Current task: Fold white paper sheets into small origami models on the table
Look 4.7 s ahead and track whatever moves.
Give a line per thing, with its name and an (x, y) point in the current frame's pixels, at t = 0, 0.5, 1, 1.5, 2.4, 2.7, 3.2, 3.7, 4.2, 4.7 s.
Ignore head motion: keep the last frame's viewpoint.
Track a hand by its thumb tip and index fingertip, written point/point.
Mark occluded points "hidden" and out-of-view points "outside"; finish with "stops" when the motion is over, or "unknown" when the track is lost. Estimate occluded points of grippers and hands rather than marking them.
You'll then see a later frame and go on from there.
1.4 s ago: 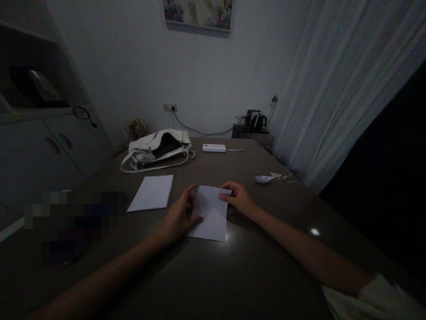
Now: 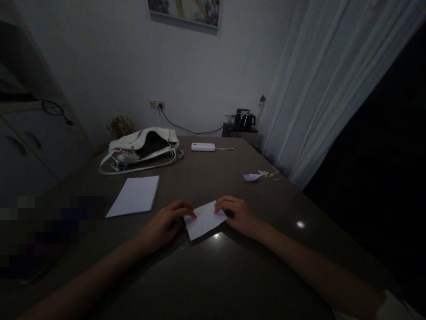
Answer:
white paper sheet: (204, 220) (204, 219) (204, 219) (203, 219) (204, 219) (204, 220) (202, 221) (204, 219) (206, 219) (197, 215)
left hand: (179, 221)/(197, 220) (192, 226)/(197, 215) (191, 229)/(198, 216) (193, 229)/(203, 220) (191, 232)/(210, 226) (192, 231)/(210, 226) (191, 232)/(212, 226) (189, 230)/(209, 226) (204, 218)/(207, 212) (230, 191)/(225, 179)
right hand: (228, 215)/(215, 215) (226, 213)/(212, 210) (220, 215)/(212, 211) (220, 216)/(212, 212) (223, 214)/(216, 213) (221, 218)/(209, 213) (208, 228)/(196, 207) (212, 221)/(207, 201) (209, 224)/(207, 203) (209, 226)/(204, 204)

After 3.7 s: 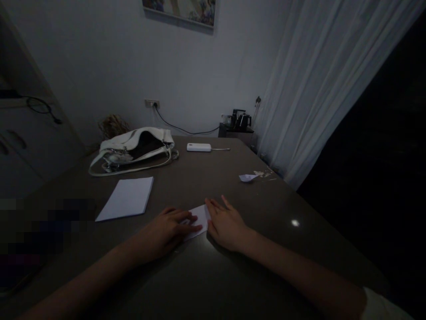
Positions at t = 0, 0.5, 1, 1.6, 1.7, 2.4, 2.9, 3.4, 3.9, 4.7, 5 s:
left hand: (184, 232)/(204, 228) (198, 221)/(202, 214) (226, 193)/(221, 180) (203, 223)/(198, 202) (197, 229)/(193, 205) (189, 231)/(187, 207) (189, 231)/(187, 206) (197, 230)/(202, 209) (187, 234)/(184, 214) (187, 221)/(191, 216) (191, 225)/(188, 216)
right hand: (207, 223)/(202, 203) (204, 226)/(202, 205) (203, 228)/(199, 206) (203, 226)/(204, 205) (203, 225)/(204, 205) (199, 222)/(193, 209) (209, 218)/(208, 206) (210, 217)/(209, 208) (211, 218)/(209, 203) (213, 202)/(212, 206) (212, 204)/(213, 206)

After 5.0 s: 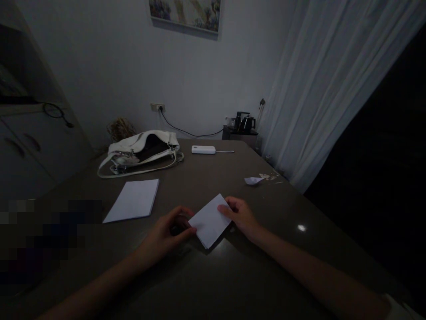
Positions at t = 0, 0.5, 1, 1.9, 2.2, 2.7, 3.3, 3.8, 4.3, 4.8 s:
white paper sheet: (211, 221) (205, 214) (201, 230) (201, 237) (202, 239) (204, 235) (206, 232) (197, 243) (202, 284) (213, 251)
left hand: (197, 228)/(194, 218) (197, 226)/(194, 214) (203, 227)/(201, 239) (197, 215)/(194, 221) (193, 215)/(193, 223) (196, 215)/(197, 230) (197, 220)/(198, 239) (191, 219)/(190, 228) (204, 250)/(200, 266) (203, 232)/(198, 250)
right hand: (218, 206)/(219, 209) (219, 205)/(219, 210) (212, 217)/(215, 225) (210, 221)/(214, 229) (211, 221)/(214, 229) (212, 218)/(217, 225) (215, 213)/(219, 221) (211, 225)/(217, 232) (207, 245)/(207, 249) (220, 216)/(222, 220)

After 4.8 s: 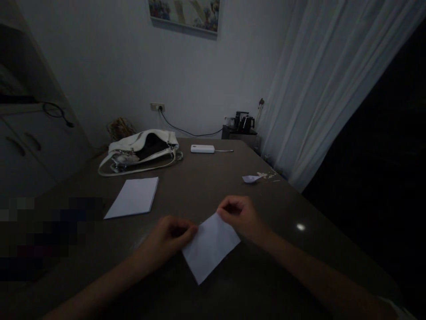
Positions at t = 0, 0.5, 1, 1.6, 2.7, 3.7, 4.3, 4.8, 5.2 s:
white paper sheet: (210, 245) (211, 250) (206, 238) (209, 225) (191, 247) (203, 246) (201, 235) stops
left hand: (200, 227)/(195, 245) (199, 235)/(196, 251) (194, 230)/(193, 240) (192, 213)/(188, 225) (201, 226)/(203, 232) (205, 232)/(212, 230) (203, 227)/(204, 220) (199, 222)/(200, 229) (199, 223)/(201, 229)
right hand: (217, 213)/(219, 216) (215, 228)/(212, 230) (228, 211)/(228, 211) (214, 210)/(220, 210) (204, 235)/(203, 236) (203, 232)/(210, 233) (206, 221)/(209, 226) (206, 223)/(205, 224) (209, 219)/(206, 220)

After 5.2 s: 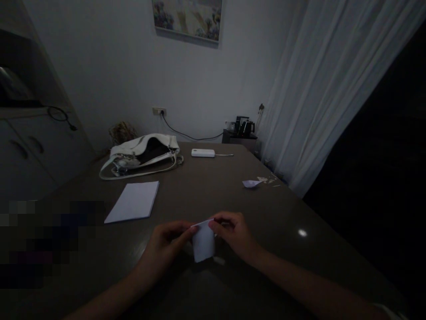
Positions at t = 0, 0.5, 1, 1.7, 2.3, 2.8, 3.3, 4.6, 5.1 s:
white paper sheet: (204, 241) (203, 248) (199, 247) (198, 237) (195, 246) (193, 242) (199, 268) (200, 255) (197, 236)
left hand: (199, 228)/(201, 234) (198, 228)/(199, 236) (197, 225)/(197, 234) (193, 219)/(192, 227) (197, 226)/(196, 234) (191, 218)/(188, 225) (202, 235)/(199, 241) (200, 230)/(199, 240) (192, 217)/(191, 234)
right hand: (209, 224)/(206, 225) (211, 224)/(214, 231) (204, 230)/(214, 246) (202, 237)/(212, 259) (202, 250)/(213, 268) (204, 239)/(216, 254) (202, 245)/(209, 254) (203, 236)/(209, 244) (204, 232)/(213, 248)

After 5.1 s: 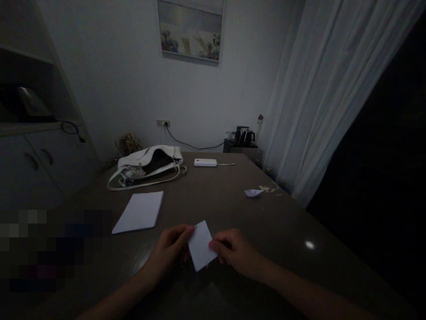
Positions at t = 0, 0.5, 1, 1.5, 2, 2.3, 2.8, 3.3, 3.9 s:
white paper sheet: (202, 245) (200, 243) (207, 277) (210, 260) (204, 259) (201, 254) (205, 263) (206, 262) (210, 266)
left hand: (197, 226)/(196, 244) (194, 227)/(192, 243) (207, 248)/(202, 264) (202, 235)/(198, 260) (206, 249)/(212, 246) (207, 251)/(209, 239) (207, 247)/(209, 241) (198, 250)/(201, 242) (202, 258)/(209, 254)
right hand: (209, 242)/(218, 259) (208, 246)/(215, 262) (208, 253)/(214, 260) (213, 232)/(222, 247) (213, 231)/(211, 240) (214, 230)/(211, 235) (211, 245)/(213, 247) (216, 250)/(208, 244) (213, 249)/(206, 246)

